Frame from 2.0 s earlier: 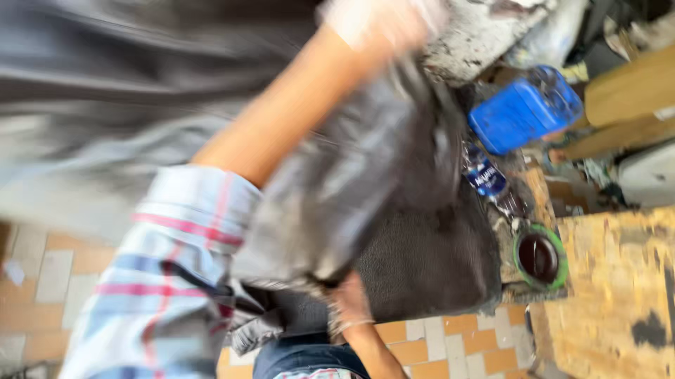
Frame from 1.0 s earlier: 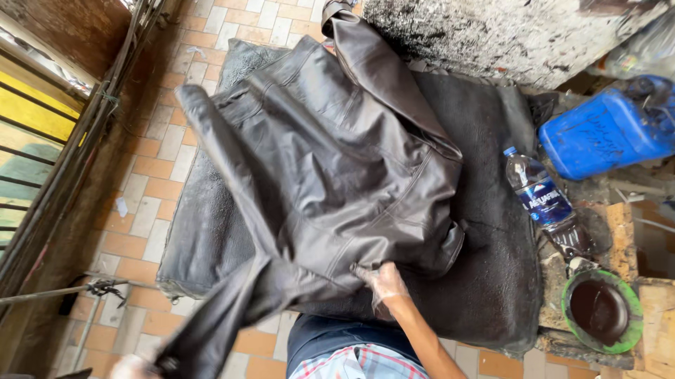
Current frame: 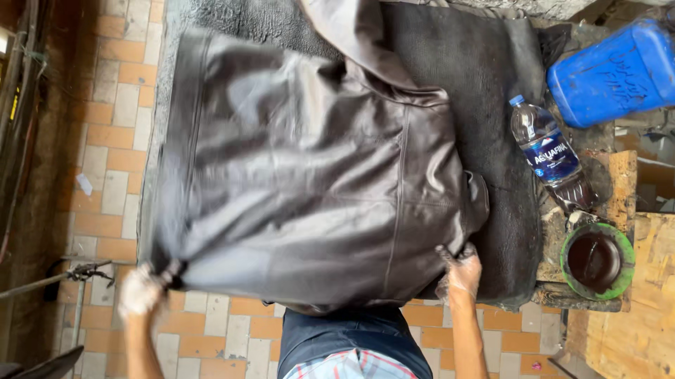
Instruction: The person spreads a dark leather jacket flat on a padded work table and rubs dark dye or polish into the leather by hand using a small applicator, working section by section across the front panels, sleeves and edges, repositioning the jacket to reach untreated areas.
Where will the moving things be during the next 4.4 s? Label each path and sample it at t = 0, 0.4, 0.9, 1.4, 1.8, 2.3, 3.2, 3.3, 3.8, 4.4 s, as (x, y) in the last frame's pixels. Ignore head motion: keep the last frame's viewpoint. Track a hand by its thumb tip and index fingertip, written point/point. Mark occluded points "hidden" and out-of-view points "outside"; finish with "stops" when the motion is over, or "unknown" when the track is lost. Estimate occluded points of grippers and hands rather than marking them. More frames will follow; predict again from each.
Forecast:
dark brown leather jacket: (316, 184) (316, 198) (313, 185) (308, 196) (303, 182) (299, 182) (320, 205) (332, 204) (332, 202) (315, 196)
left hand: (180, 266)/(166, 277) (174, 245)/(164, 252) (158, 46)/(152, 54) (182, 194)/(148, 189) (197, 206)/(175, 198) (364, 244)/(362, 239) (379, 251)/(376, 244) (400, 253)/(397, 246) (419, 268)/(410, 265) (424, 299)/(416, 250)
right hand: (437, 247)/(452, 249) (497, 208)/(516, 204) (443, 94)/(460, 83) (491, 207)/(506, 204) (442, 232)/(456, 229) (411, 246)/(404, 235) (466, 174)/(473, 145) (462, 167)/(455, 153) (471, 159)/(458, 152) (469, 215)/(460, 205)

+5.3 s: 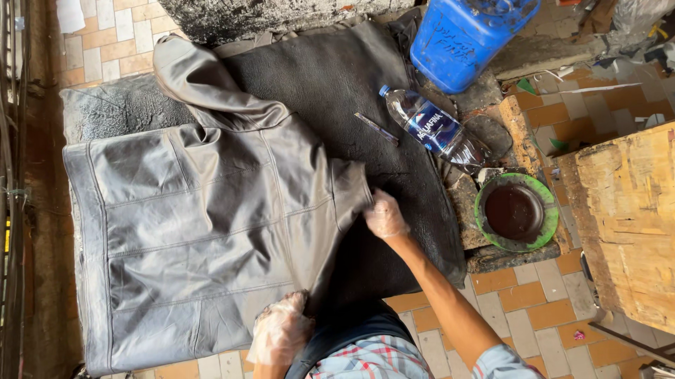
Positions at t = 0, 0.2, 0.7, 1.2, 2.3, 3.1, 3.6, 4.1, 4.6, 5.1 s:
dark brown leather jacket: (216, 232) (203, 238) (203, 236) (196, 238) (194, 237) (206, 236) (195, 234) (204, 234) (212, 197) (211, 168)
left hand: (309, 321)/(306, 301) (317, 325)/(312, 295) (322, 314)/(324, 295) (309, 331)/(305, 311) (260, 340)/(261, 315) (323, 317)/(322, 299) (327, 316)/(322, 297) (296, 201)/(301, 181) (300, 143)/(290, 148) (340, 193)/(325, 159)
right hand: (363, 208)/(361, 202) (369, 199)/(366, 192) (387, 170)/(359, 180) (351, 188)/(352, 174) (323, 202)/(315, 194) (328, 171)/(333, 143) (353, 163)/(355, 148) (351, 163)/(346, 143) (363, 183)/(361, 176) (374, 217)/(375, 203)

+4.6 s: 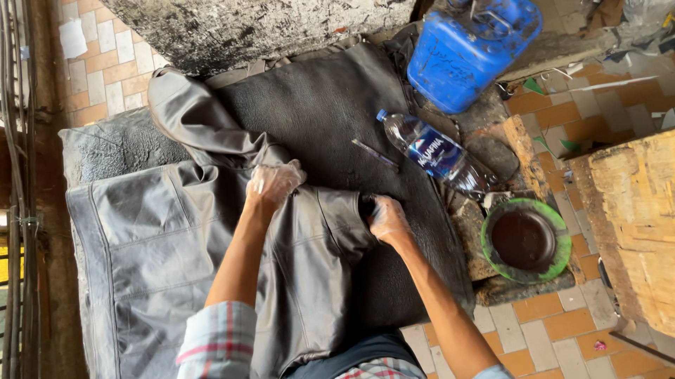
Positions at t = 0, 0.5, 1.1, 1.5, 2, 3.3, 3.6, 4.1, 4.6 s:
dark brown leather jacket: (211, 263) (208, 237) (230, 305) (230, 305) (230, 305) (188, 293) (121, 327) (148, 317) (120, 343)
small dark sponge applicator: hidden hidden (404, 204) (450, 229) (539, 240) (385, 314) (325, 347) (268, 332) (275, 335)
left hand: (302, 174)/(292, 179) (345, 226)/(327, 192) (382, 264)/(362, 228) (385, 349)/(384, 318) (376, 342)/(388, 322) (131, 358)/(108, 358) (125, 363)/(116, 375) (128, 366)/(123, 371) (117, 364)/(122, 360)
right hand: (368, 211)/(366, 203) (381, 247)/(382, 231) (404, 216)/(421, 186) (448, 240)/(435, 228) (527, 246)/(536, 237) (376, 319)/(387, 302) (315, 350)/(325, 333) (275, 342)/(260, 331) (285, 344)/(266, 336)

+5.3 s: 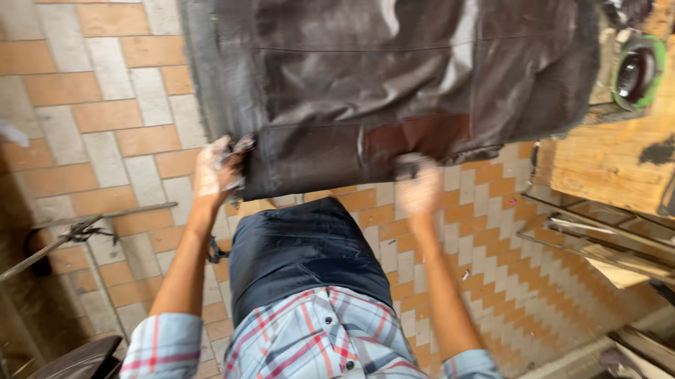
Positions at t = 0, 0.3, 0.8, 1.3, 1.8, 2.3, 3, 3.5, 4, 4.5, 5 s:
dark brown leather jacket: (369, 58) (397, 62) (401, 56) (362, 50) (340, 46) (335, 47) (305, 36) (308, 48) (331, 49) (360, 42) (352, 46)
small dark sponge applicator: (408, 166) (430, 173) (394, 165) (369, 125) (353, 126) (283, 126) (241, 124) (278, 165) (275, 173) (268, 141) (346, 194)
left hand: (236, 136)/(237, 136) (248, 169)/(234, 176) (252, 160)/(237, 171) (258, 153)/(242, 158) (260, 157)/(249, 158) (262, 154)/(251, 155) (257, 156)/(257, 139) (250, 142)/(251, 139) (243, 85)/(243, 83) (245, 63)/(247, 53) (246, 158)/(238, 157)
right hand: (404, 169)/(404, 161) (411, 176)/(429, 166) (389, 165)/(395, 159) (374, 136)/(369, 121) (359, 131)/(346, 116) (303, 128)/(292, 115) (239, 120)/(228, 112) (276, 166)/(270, 151) (277, 183)/(267, 169) (268, 163)/(256, 144) (337, 197)/(349, 185)

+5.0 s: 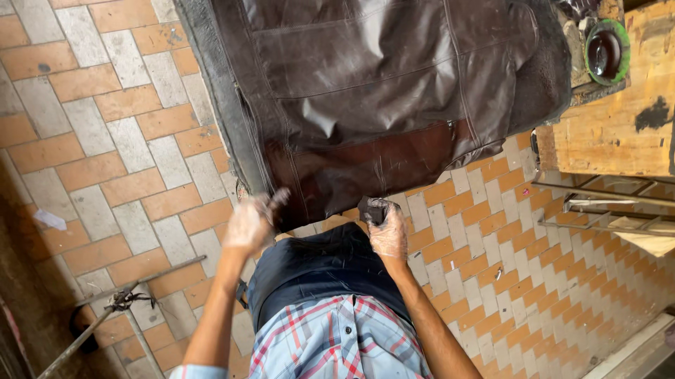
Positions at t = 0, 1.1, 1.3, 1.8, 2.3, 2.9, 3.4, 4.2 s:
small dark sponge applicator: (372, 212) (412, 181) (346, 186) (399, 181) (315, 191) (306, 159) (305, 204) (372, 177)
left hand: (279, 197)/(271, 197) (270, 172)/(278, 155) (271, 175)/(276, 158) (264, 191)/(264, 171) (278, 204)/(279, 202) (279, 198)/(276, 190) (281, 198)/(280, 184) (279, 195)/(278, 177)
right hand: (365, 216)/(373, 203) (402, 184)/(407, 170) (349, 195)/(354, 184) (384, 182)/(397, 172) (333, 194)/(331, 183) (304, 163)/(294, 154) (304, 213)/(302, 202) (355, 178)/(360, 175)

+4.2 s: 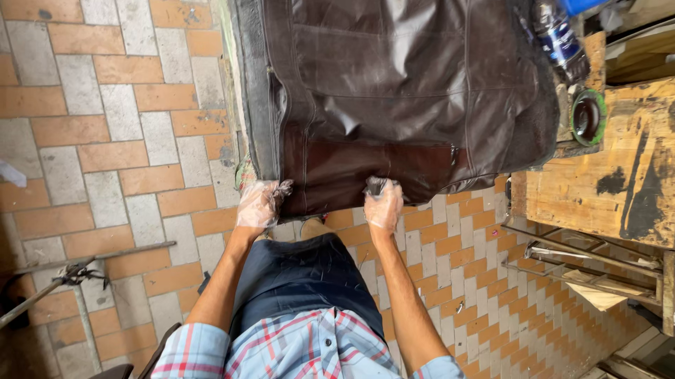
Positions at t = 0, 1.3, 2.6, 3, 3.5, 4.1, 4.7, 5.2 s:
dark brown leather jacket: (395, 97) (386, 101) (346, 106) (332, 111) (348, 107) (351, 102) (365, 108) (369, 103)
small dark sponge applicator: (376, 186) (322, 217) (438, 186) (442, 189) (501, 175) (480, 182) (568, 122) (575, 111)
left hand: (286, 186)/(289, 167) (283, 179)/(282, 165) (251, 208)/(245, 201) (243, 212)/(235, 209) (250, 201)/(244, 201) (293, 186)/(285, 184) (428, 209)/(414, 197) (454, 194)/(448, 175)
right hand: (359, 184)/(365, 182) (318, 223)/(329, 212) (458, 192)/(453, 179) (451, 193)/(444, 185) (494, 184)/(486, 175) (484, 190)/(479, 180) (571, 127)/(579, 115) (567, 116)/(572, 108)

